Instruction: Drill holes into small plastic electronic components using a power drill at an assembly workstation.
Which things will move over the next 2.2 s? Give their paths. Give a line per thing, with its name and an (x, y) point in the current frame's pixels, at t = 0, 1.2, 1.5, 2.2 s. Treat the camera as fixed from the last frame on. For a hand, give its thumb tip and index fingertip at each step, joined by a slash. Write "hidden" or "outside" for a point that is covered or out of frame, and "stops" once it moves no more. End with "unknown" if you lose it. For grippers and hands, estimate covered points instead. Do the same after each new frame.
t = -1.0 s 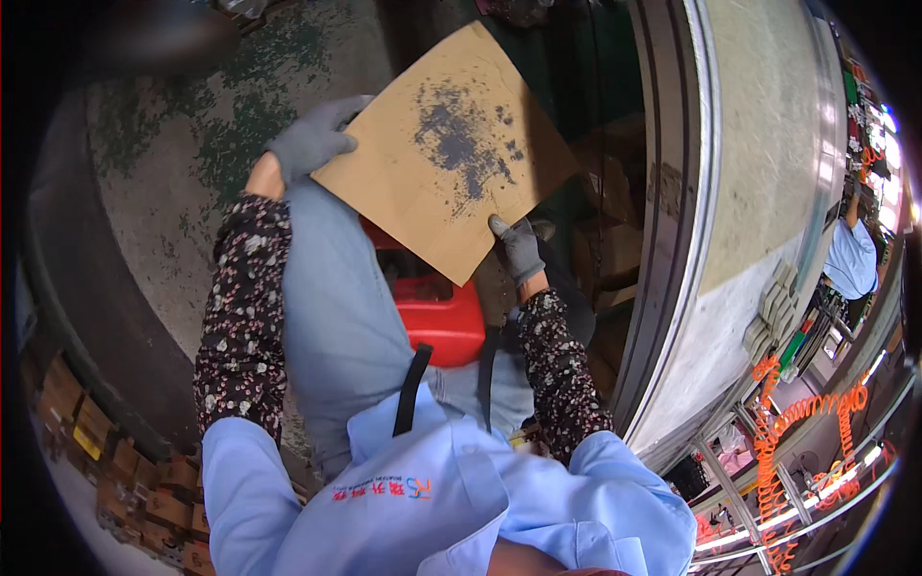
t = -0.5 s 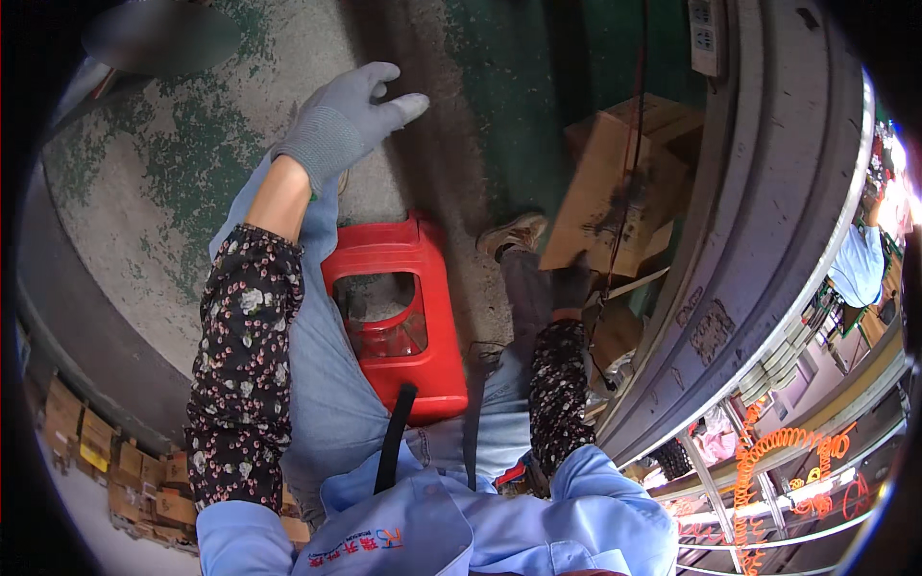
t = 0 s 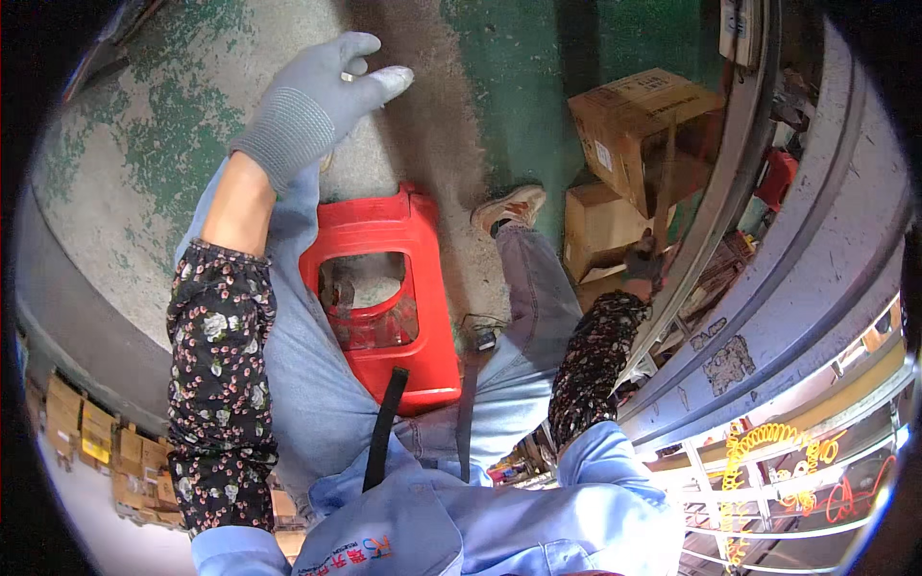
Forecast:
brown cardboard sheet: (664, 187) (511, 157) (397, 138) (703, 288)
left hand: (402, 81)/(364, 44) (343, 43)/(314, 33) (214, 111)/(235, 77) (690, 248)/(685, 229)
right hand: (650, 234)/(654, 238) (491, 239)/(500, 229) (469, 226)/(463, 197) (597, 365)/(588, 356)

